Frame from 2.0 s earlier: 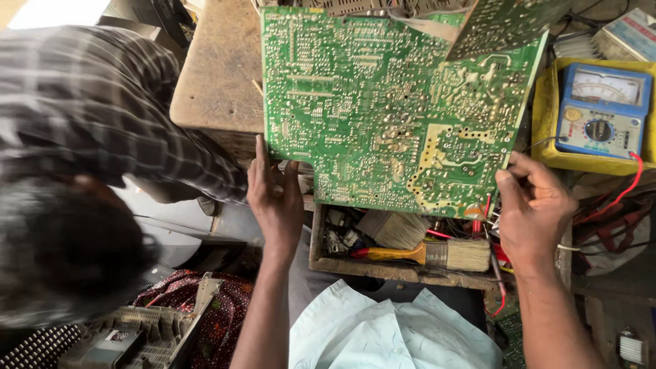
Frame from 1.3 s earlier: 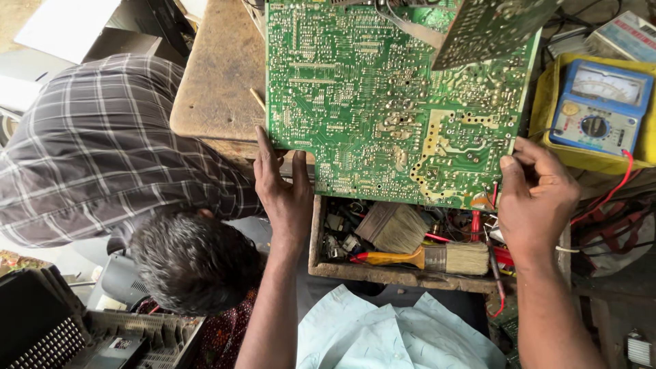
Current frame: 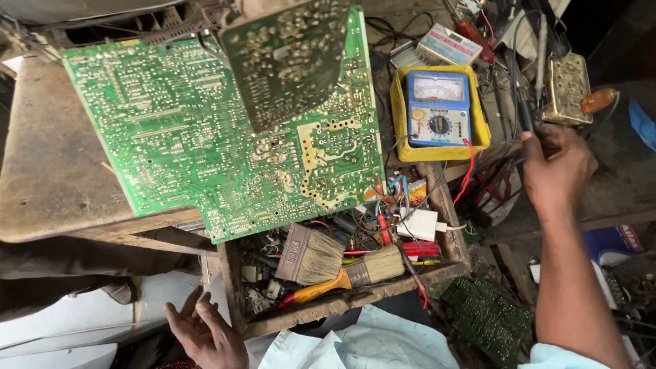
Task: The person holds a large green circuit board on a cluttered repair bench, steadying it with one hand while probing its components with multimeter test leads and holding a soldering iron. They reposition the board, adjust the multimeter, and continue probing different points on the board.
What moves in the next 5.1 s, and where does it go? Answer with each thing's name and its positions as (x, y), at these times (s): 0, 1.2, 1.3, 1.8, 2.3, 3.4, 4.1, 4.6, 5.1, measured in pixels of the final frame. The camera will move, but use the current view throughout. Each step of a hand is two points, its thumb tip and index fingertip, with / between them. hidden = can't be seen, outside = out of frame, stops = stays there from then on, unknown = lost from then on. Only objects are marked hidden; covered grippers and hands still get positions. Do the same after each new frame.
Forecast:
soldering iron with black handle: (524, 111) hidden hidden (439, 158) (463, 160) (420, 194) (424, 193) (417, 181) (419, 186)
left hand: (203, 304)/(165, 305) outside/(6, 161) outside outside/(6, 149) outside/(19, 162) outside/(23, 174) outside/(18, 174) outside/(18, 176) outside/(21, 179)
right hand: (531, 139)/(540, 136) (506, 178)/(503, 170) (515, 185)/(510, 176) (469, 164)/(476, 159) (498, 167)/(500, 165) (437, 208)/(438, 195) (446, 203)/(452, 190) (443, 186)/(441, 184) (445, 190)/(443, 189)

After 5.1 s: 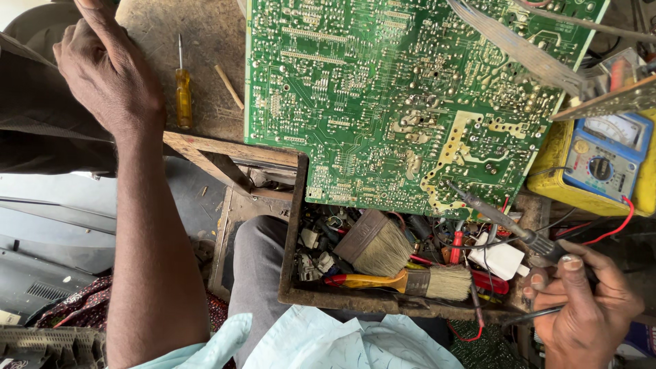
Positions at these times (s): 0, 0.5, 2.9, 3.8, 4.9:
soldering iron with black handle: (533, 241) (522, 240) outside (540, 256) (533, 253)
left hand: (90, 23)/(122, 68) (90, 21)/(119, 69) (90, 24)/(111, 69) (86, 9)/(119, 59) (90, 12)/(124, 55)
right hand: (568, 261)/(564, 257) (558, 255)/(544, 254) outside (578, 282)/(578, 281) (563, 276)/(568, 275)

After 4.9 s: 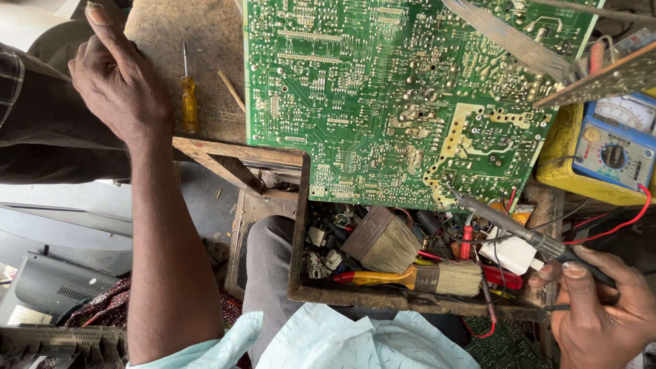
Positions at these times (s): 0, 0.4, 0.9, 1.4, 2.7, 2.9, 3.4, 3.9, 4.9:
right hand: (572, 263)/(576, 262) (574, 260)/(573, 258) (579, 262)/(576, 261) (581, 255)/(573, 257) (577, 258)/(575, 256) (576, 260)/(574, 258) (577, 262)/(577, 260) (584, 261)/(591, 259) (585, 254)/(580, 252)

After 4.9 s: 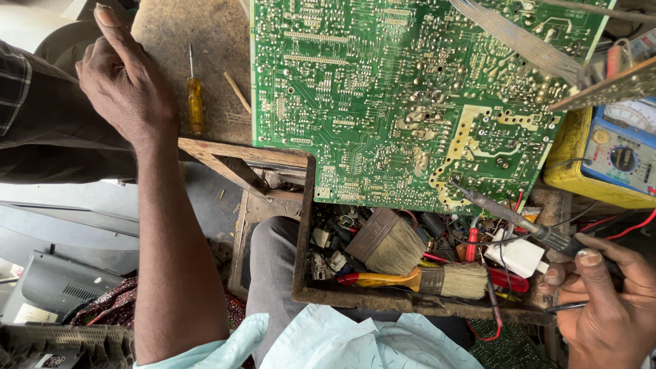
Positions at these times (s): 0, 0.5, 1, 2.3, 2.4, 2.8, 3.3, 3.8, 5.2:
soldering iron with black handle: (547, 236) (550, 237) (544, 237) (571, 228) (575, 227) (560, 230) (545, 244) (548, 250) (580, 254)
left hand: (107, 26)/(136, 73) (106, 28)/(133, 76) (106, 25)/(135, 75) (108, 27)/(136, 72) (107, 26)/(135, 73) (103, 24)/(131, 80) (100, 25)/(132, 76) (93, 24)/(132, 62) (454, 219)/(446, 196)
right hand: (590, 257)/(585, 255) (594, 259)/(589, 258) (589, 260)/(586, 259) (618, 254)/(617, 241) (626, 249)/(626, 236) (612, 253)/(618, 238) (566, 277)/(570, 274) (576, 305)/(568, 281) (618, 304)/(594, 269)

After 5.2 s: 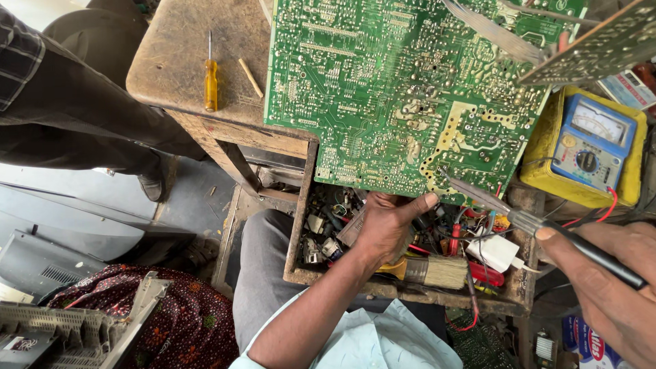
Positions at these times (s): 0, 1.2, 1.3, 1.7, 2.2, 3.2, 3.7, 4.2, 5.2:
large green circuit board: (412, 80) (414, 79) (413, 80) (411, 80) (411, 81) (412, 82) (411, 82) (388, 83) (399, 83)
soldering iron with black handle: (533, 223) (511, 211) (519, 215) (576, 222) (535, 222) (524, 218) (520, 224) outside (604, 259)
left hand: (433, 201)/(427, 181) (433, 200)/(435, 188) (433, 201)/(435, 189) (425, 204)/(424, 181) (417, 200)/(418, 181) (418, 199)/(420, 181) (417, 198)/(417, 179) (410, 203)/(412, 192) (417, 204)/(416, 189)
right hand: (563, 268)/(542, 232) (530, 250)/(518, 222) (546, 251)/(532, 232) (623, 247)/(619, 233) (575, 238)/(570, 234) (558, 224)/(546, 229) (554, 228)/(543, 233) outside/(646, 287) (627, 290)/(619, 280)

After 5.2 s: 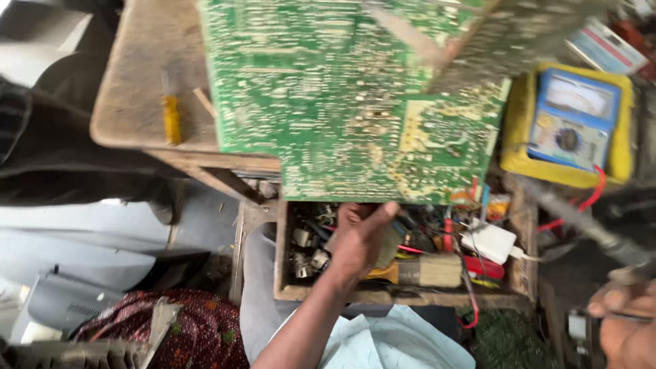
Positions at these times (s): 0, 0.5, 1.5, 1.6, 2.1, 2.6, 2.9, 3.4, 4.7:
large green circuit board: (361, 84) (369, 82) (369, 81) (369, 81) (362, 82) (346, 87) (371, 78) stops
soldering iron with black handle: (605, 239) (519, 218) (505, 216) (502, 218) (643, 191) (614, 217) (597, 232) (518, 216) (535, 216)
right hand: (633, 270)/(624, 260) (560, 233)/(555, 232) (540, 225)/(527, 228) (538, 226)/(524, 233) outside/(631, 272) outside (607, 245)/(592, 247) (555, 232)/(552, 229) (576, 233)/(563, 241)

